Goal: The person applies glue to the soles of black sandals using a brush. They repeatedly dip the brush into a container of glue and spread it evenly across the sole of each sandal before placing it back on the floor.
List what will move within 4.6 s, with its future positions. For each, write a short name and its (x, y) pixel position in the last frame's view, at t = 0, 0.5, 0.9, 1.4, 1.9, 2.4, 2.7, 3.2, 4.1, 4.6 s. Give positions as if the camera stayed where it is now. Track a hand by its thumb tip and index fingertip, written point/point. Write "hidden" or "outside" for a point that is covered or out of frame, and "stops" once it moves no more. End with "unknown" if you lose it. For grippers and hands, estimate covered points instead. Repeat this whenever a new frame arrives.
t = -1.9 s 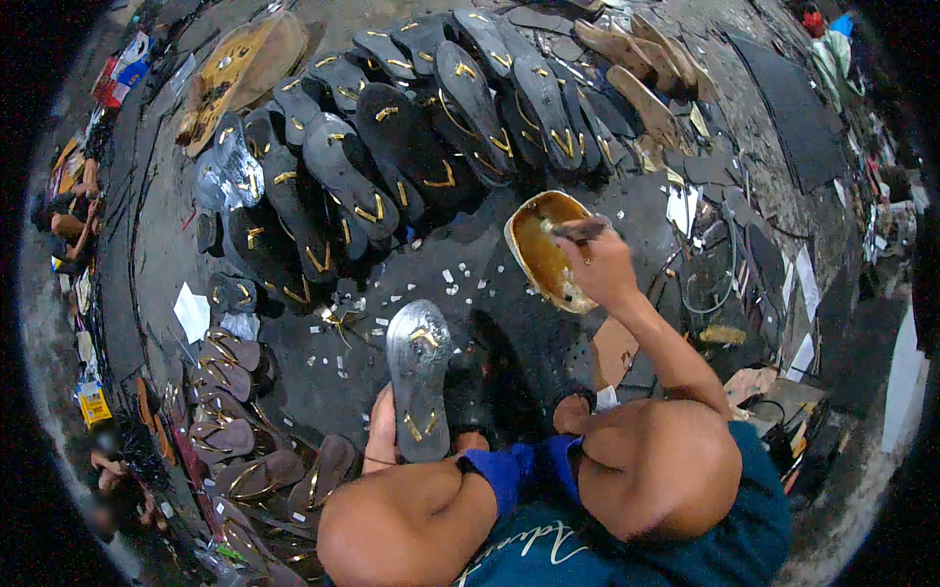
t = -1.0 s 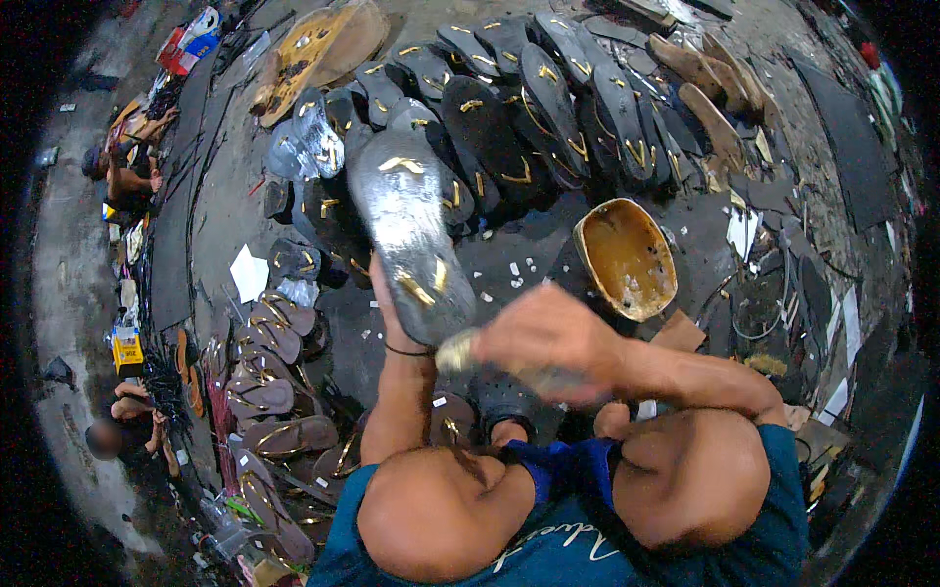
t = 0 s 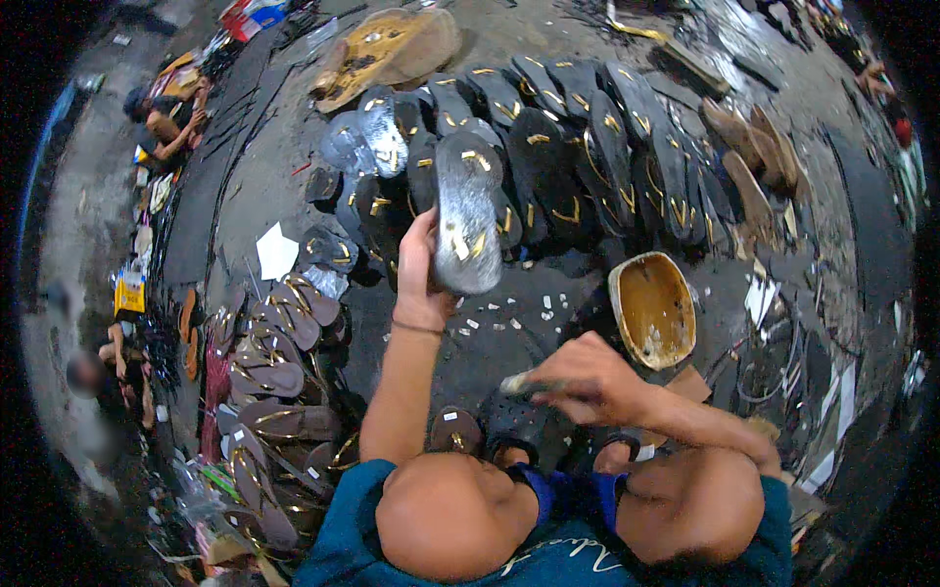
wooden-handled glue brush: (546, 386) (664, 303) (693, 326) (670, 373) (612, 235) (600, 242) (604, 194) (542, 388) (567, 274) (565, 359)
black-soled sandal with gold straps: (467, 213) (412, 100) stops
black-soled sandal with gold straps: (313, 299) (313, 299) (323, 308) (471, 346) (514, 327) (522, 322) (525, 326) (464, 314) (514, 260) (482, 240)
left hand: (434, 209)/(465, 196) (389, 252)/(389, 250) (296, 301)/(287, 303) (461, 380)/(458, 361) (492, 277)/(522, 272) (465, 265)/(514, 251) (487, 266)/(531, 256) (406, 283)/(442, 268) (481, 262)/(524, 254) (442, 253)/(486, 240)
right hand: (555, 403)/(531, 383) (640, 318)/(644, 304) (682, 319)/(693, 313) (673, 366)/(678, 359) (591, 257)/(583, 236) (577, 269)/(577, 245) (585, 230)/(583, 213) (550, 374)/(546, 361) (548, 308)/(543, 280) (546, 370)/(525, 350)

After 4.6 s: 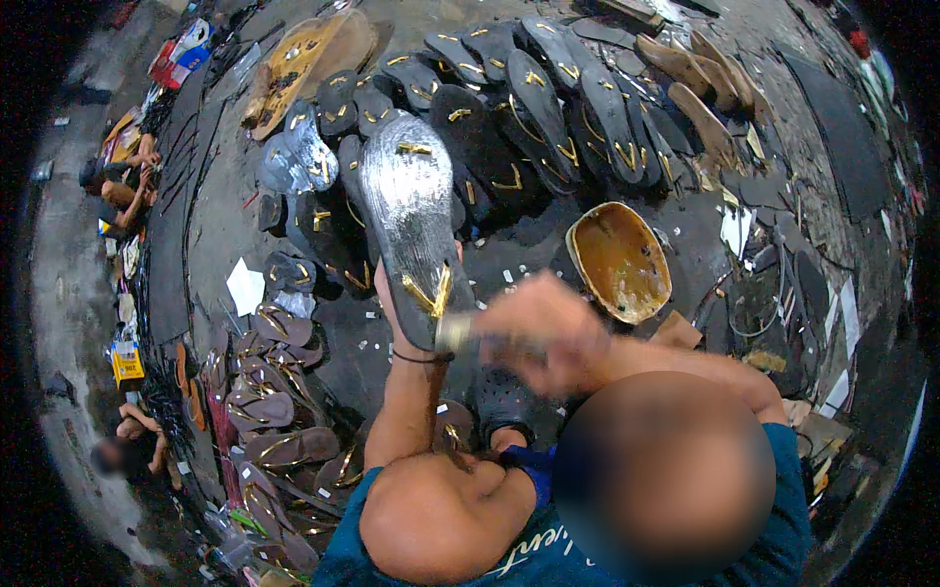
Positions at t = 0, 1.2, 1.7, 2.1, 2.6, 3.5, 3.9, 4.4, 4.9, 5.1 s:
wooden-handled glue brush: (517, 338) (601, 283) (653, 244) (688, 297) (623, 246) (523, 264) (519, 167) (601, 248) (673, 323) (642, 241)
black-soled sandal with gold straps: (416, 227) (382, 85) (391, 76) stops
black-soled sandal with gold straps: (282, 326) (282, 326) (282, 314) (263, 310) (467, 305) (455, 292) (467, 307) (421, 319) (460, 349) (447, 272)
left hand: (381, 250)/(421, 226) (351, 109)/(373, 97) (285, 307)/(274, 312) (270, 317)/(266, 317) (510, 324)/(487, 283) (410, 267)/(456, 241) (416, 273)/(463, 241) (384, 296)/(412, 277) (431, 350)/(462, 341) (427, 276)/(463, 266)
right hand: (503, 351)/(468, 337) (571, 304)/(568, 286) (640, 247)/(645, 235) (671, 309)/(680, 294) (601, 271)/(594, 256) (511, 278)/(496, 258) (514, 182)/(509, 161) (565, 293)/(561, 275) (671, 322)/(681, 303) (604, 283)/(603, 255)

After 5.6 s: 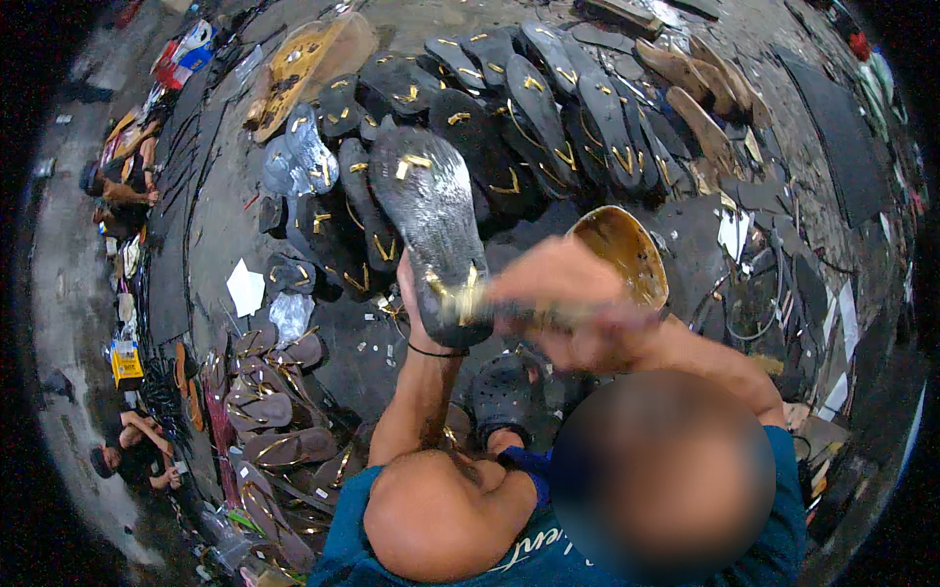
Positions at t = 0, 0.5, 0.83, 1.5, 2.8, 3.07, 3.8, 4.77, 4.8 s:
wooden-handled glue brush: (546, 313) (497, 344) (487, 355) (545, 268) (700, 240) (691, 293) (737, 239) (437, 256) (462, 226)
black-soled sandal with gold straps: (432, 235) (471, 204) (463, 203) (436, 210) (450, 71) stops
left hand: (404, 241)/(446, 224) (431, 226)/(469, 211) (437, 233)/(471, 216) (397, 216)/(431, 193) (388, 202)/(385, 193) (319, 311)/(312, 307) (259, 381)/(256, 391) (375, 147)/(380, 149) (371, 145)/(377, 146)
right hand: (526, 311)/(499, 279) (493, 352)/(456, 334) (490, 341)/(452, 326) (501, 317)/(479, 300) (682, 248)/(678, 241) (695, 274)/(690, 279) (742, 241)/(740, 240) (468, 291)/(420, 239) (471, 291)/(424, 236)

